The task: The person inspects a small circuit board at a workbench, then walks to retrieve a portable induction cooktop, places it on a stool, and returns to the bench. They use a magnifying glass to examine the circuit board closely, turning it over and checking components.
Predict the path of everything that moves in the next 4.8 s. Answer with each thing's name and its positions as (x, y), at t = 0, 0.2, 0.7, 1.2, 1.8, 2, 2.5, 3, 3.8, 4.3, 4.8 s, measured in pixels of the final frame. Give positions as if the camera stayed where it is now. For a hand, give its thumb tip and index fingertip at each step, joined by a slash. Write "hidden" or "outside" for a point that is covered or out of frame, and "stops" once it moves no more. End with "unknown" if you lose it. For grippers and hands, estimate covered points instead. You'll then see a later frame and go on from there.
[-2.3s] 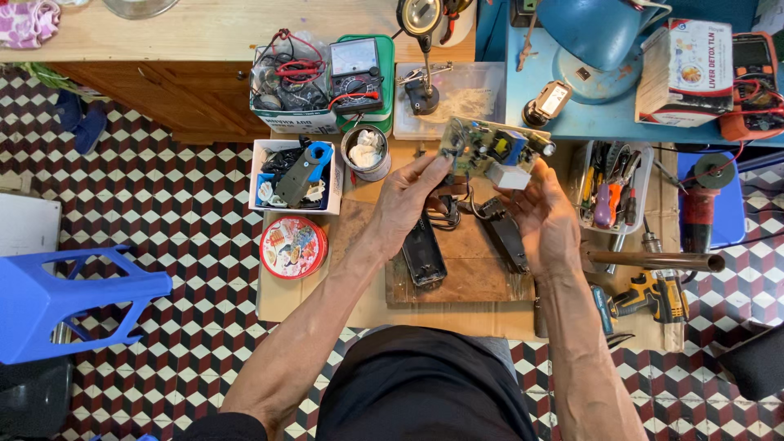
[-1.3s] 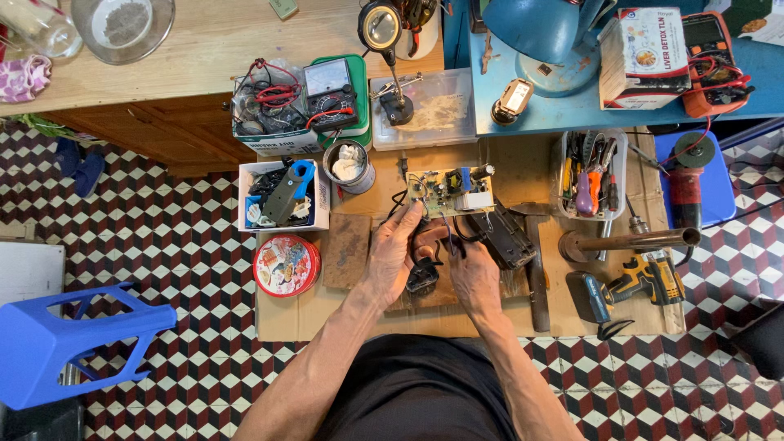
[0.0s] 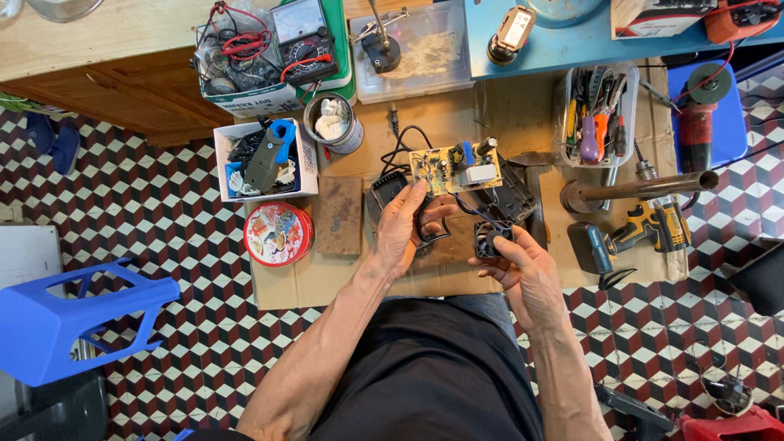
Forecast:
yellow circuit board: (456, 168) (459, 170) (465, 176) (475, 159) (493, 122) (495, 115) (490, 111) (445, 74) (361, 61) (293, 71) (311, 69)
small black cooling fan: (492, 239) (490, 240) (490, 236) (489, 226) (502, 192) (504, 182) (487, 179) (445, 188) (395, 192) (354, 195) (333, 186)
black power cord with plug: (402, 147) (402, 147) (402, 147) (402, 147) (402, 147) (402, 147) (402, 147) (402, 147) (398, 162) (441, 100) (519, 82)
black output cable with connector: (429, 233) (431, 235) (433, 237) (444, 220) (460, 183) (463, 175) hidden hidden (365, 160) (379, 179) (384, 189)
left hand: (417, 184)/(434, 184) (418, 183)/(436, 186) (422, 185)/(441, 190) (442, 170)/(457, 178) (447, 137)/(464, 141) (448, 128)/(465, 131) (444, 126)/(461, 129) (397, 101)/(414, 105) (311, 110)/(334, 96) (253, 128)/(276, 114) (265, 125)/(293, 109)
right hand: (503, 241)/(494, 231) (497, 242)/(489, 228) (496, 242)/(490, 224) (495, 232)/(488, 217) (508, 196)/(500, 183) (514, 184)/(504, 172) (497, 183)/(487, 168) (457, 195)/(445, 181) (397, 147)/(388, 139) (465, 33)/(451, 40) (574, 2)/outside

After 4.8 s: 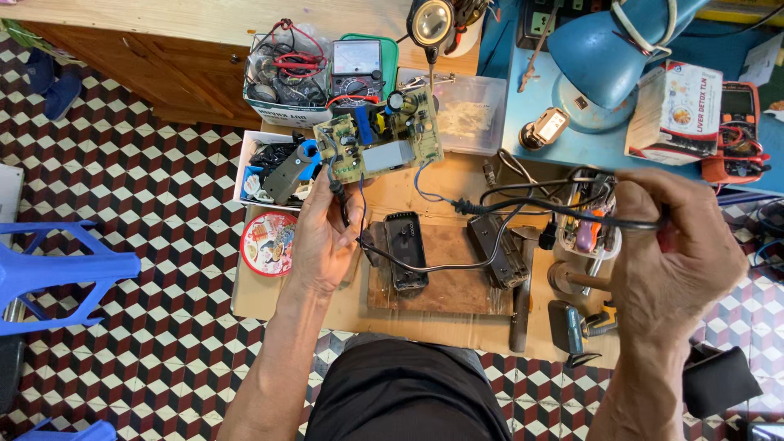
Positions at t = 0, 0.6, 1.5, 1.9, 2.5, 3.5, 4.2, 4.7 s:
yellow circuit board: (379, 137) (409, 176) (393, 187) (434, 202) (460, 232) (474, 241) (474, 241) (470, 234)
black power cord with plug: (557, 202) (502, 273) (507, 254) (557, 279) (570, 275) (528, 279) (523, 270) (523, 311)
black output cable with connector: (423, 268) (441, 299) (449, 335) (486, 341) (510, 333) (509, 336) (493, 347) (476, 319)
left hand: (320, 173)/(349, 164) (362, 193)/(380, 193) (357, 210)/(373, 204) (391, 219)/(408, 219) (431, 236)/(447, 237) (521, 269)/(526, 276) (518, 297)/(519, 288) (477, 211)/(482, 222)
right hand: (633, 178)/(639, 172) (537, 264)/(554, 240) (529, 319)/(517, 314) (599, 330)/(584, 312) (613, 316)/(594, 305) (548, 335)/(541, 322) (536, 292)/(528, 293) (494, 349)/(500, 338)

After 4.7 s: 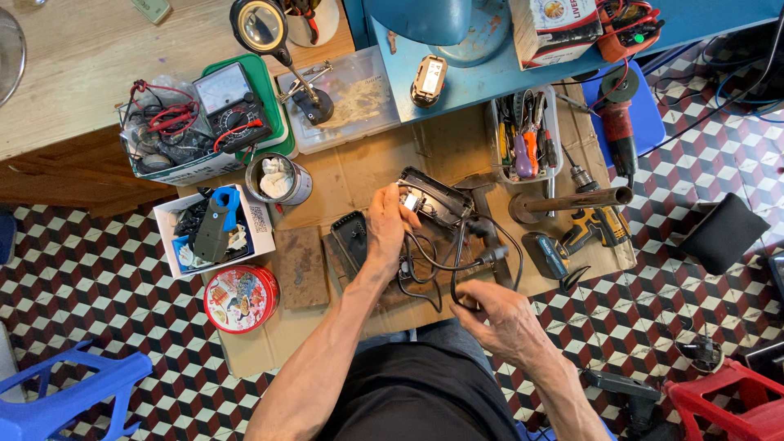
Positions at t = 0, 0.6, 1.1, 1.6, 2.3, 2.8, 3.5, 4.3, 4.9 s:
black power cord with plug: (490, 255) (508, 223) (506, 209) (504, 213) (493, 218) (493, 218) hidden hidden hidden
black output cable with connector: (423, 292) (423, 297) (391, 319) (319, 307) (414, 311) hidden hidden hidden hidden
left hand: (394, 183)/(408, 191) (434, 215)/(446, 216) (405, 222)/(408, 211) (321, 235)/(314, 261) (570, 311)/(561, 294) (765, 352)/(740, 349) outside outside outside
right hand: (459, 309)/(463, 296) (527, 220)/(543, 206) (544, 200)/(528, 202) (542, 164)/(533, 177) (598, 326)/(625, 293) outside outside outside outside

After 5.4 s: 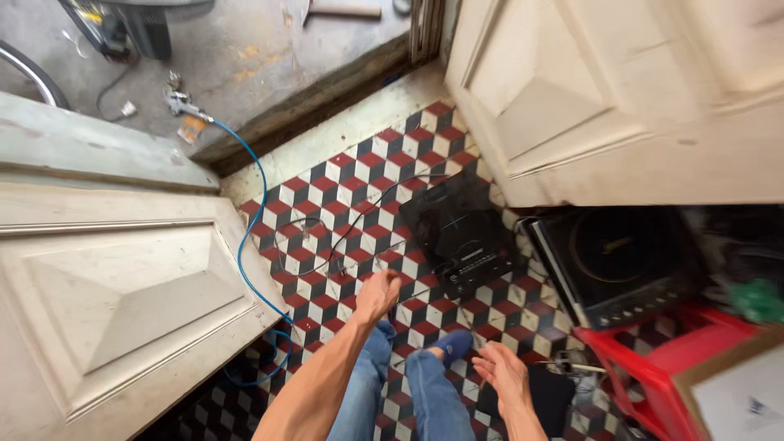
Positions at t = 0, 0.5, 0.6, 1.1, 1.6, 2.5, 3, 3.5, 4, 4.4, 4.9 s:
black Sunhouse induction cooktop: (462, 233) (466, 244) (468, 248) (459, 298) (451, 400) outside outside outside outside (683, 423) (683, 405)
left hand: (401, 269)/(400, 267) (455, 200)/(440, 175) (461, 206)/(444, 181) (428, 250)/(405, 233) (369, 338)/(339, 322) outside outside outside outside outside outside
right hand: (488, 340)/(485, 337) (490, 264)/(491, 281) (494, 264)/(490, 274) (508, 305)/(503, 309) outside/(547, 436) outside outside outside outside outside outside

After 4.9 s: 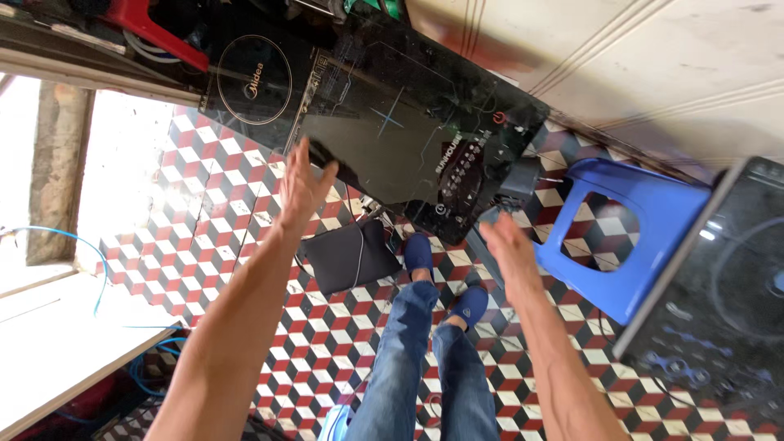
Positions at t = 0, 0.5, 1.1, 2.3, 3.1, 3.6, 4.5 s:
left hand: (345, 158)/(303, 121) (444, 334)/(443, 330) (414, 313)/(414, 309) outside outside outside outside
right hand: (479, 221)/(501, 209) (524, 378)/(517, 375) (548, 361)/(534, 344) outside outside outside outside

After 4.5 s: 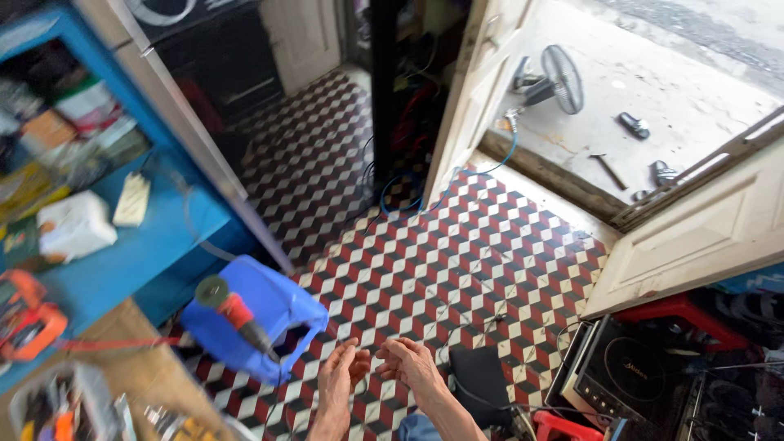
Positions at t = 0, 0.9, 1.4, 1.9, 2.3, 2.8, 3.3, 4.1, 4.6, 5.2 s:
white Thang Long cardboard sheet: hidden hidden hidden hidden hidden hidden hidden outside outside (589, 425)
left hand: (349, 345)/(356, 342) (518, 408)/(518, 414) outside outside outside outside outside outside (536, 435)/(516, 430) (557, 372)/(548, 376)
right hand: (391, 338)/(384, 347) outside outside outside outside outside outside outside outside outside

